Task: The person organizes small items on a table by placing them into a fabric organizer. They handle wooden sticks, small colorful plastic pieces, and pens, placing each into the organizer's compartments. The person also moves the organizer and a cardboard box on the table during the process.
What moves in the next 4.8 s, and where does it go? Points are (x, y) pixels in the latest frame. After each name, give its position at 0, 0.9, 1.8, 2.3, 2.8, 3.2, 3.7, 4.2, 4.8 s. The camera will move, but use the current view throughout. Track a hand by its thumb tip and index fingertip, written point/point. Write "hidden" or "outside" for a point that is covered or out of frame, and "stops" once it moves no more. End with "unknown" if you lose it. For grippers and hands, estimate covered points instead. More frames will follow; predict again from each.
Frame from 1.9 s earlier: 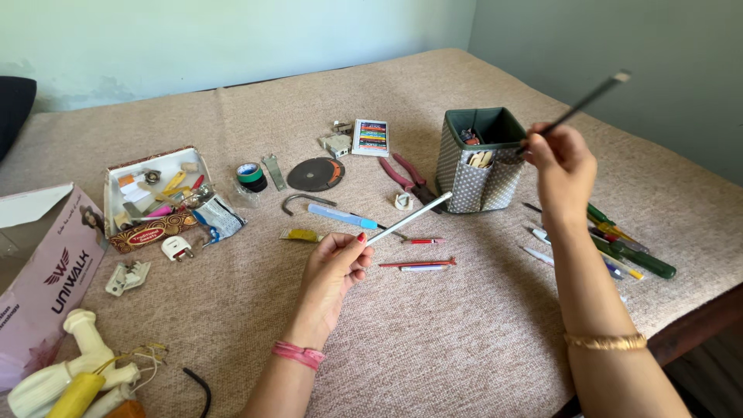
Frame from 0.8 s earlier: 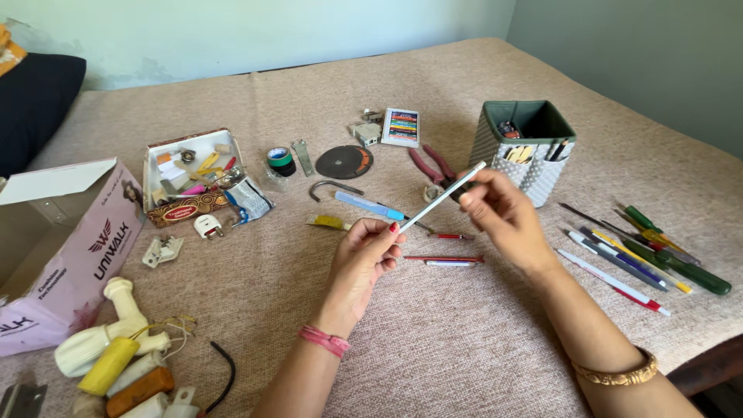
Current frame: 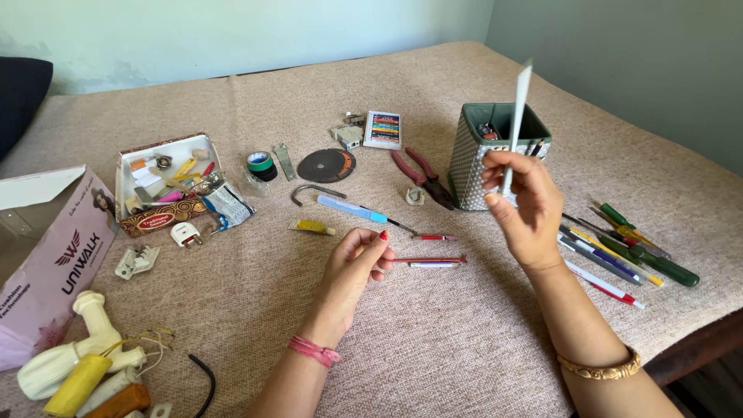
long silver-white pencil: (515, 128) (585, 115) (537, 146) stops
thin red plastic stick: (427, 260) (427, 260) (427, 260) (427, 260) (428, 248) (429, 239) (429, 228) (412, 243) (401, 246)
short white pencil: (433, 265) (433, 265) (433, 265) (433, 265) (435, 251) (437, 240) (439, 227) (419, 233) (420, 231)
left hand: (384, 238)/(387, 248) (393, 245)/(394, 254) (395, 249)/(395, 257) (398, 249)/(396, 256) (397, 249)/(395, 256) (398, 250)/(396, 257) (400, 251)/(397, 256) (405, 253)/(402, 247) (399, 247)/(406, 247)
right hand: (492, 186)/(493, 163) (554, 142)/(554, 143) (527, 155)/(539, 126) (443, 225)/(436, 209) (433, 255)/(423, 231) (434, 253)/(428, 235) (434, 238)/(429, 225) (414, 249)/(396, 228) (411, 245)/(393, 221)

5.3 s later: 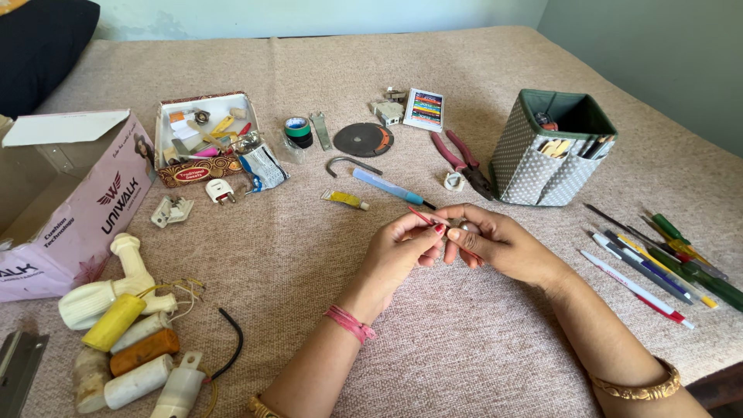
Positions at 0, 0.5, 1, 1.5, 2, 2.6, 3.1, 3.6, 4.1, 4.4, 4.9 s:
thin red plastic stick: (443, 232) (436, 228) (436, 234) (430, 228) (425, 227) (429, 227) (429, 230) (430, 230) (431, 230) (430, 224) (412, 208)
short red pencil: hidden (453, 235) (452, 242) (488, 207) (467, 219) (543, 140) (568, 135) (591, 130) hidden hidden hidden
short white pencil: (469, 228) (470, 230) (472, 232) (497, 212) (490, 218) hidden hidden hidden hidden hidden hidden
left hand: (438, 230)/(447, 230) (429, 224)/(437, 223) (430, 225)/(439, 229) (420, 216)/(433, 225) (415, 210)/(428, 223) (417, 211)/(430, 225) (416, 214)/(427, 228) (415, 214)/(428, 227) (415, 215)/(427, 227) (406, 210)/(420, 219) (392, 204)/(400, 203)
right hand: (451, 236)/(432, 221) (456, 226)/(436, 220) (462, 247)/(437, 215) (470, 213)/(457, 197) (467, 218)/(456, 224) (540, 162)/(543, 133) (607, 122)/(617, 114) (582, 146)/(603, 121) (581, 147)/(593, 125) (534, 150)/(536, 137) (433, 221)/(427, 210)

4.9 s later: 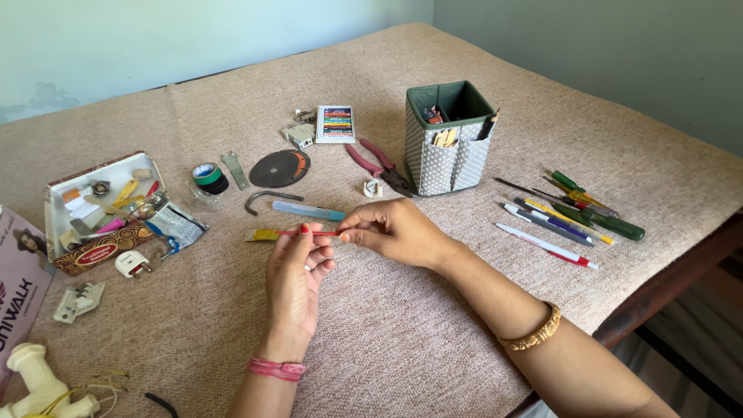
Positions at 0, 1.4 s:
thin red plastic stick: (320, 233) (508, 109)
left hand: (305, 232)/(315, 228) (334, 238)/(347, 246)
right hand: (345, 240)/(339, 230) (530, 90)/(532, 85)

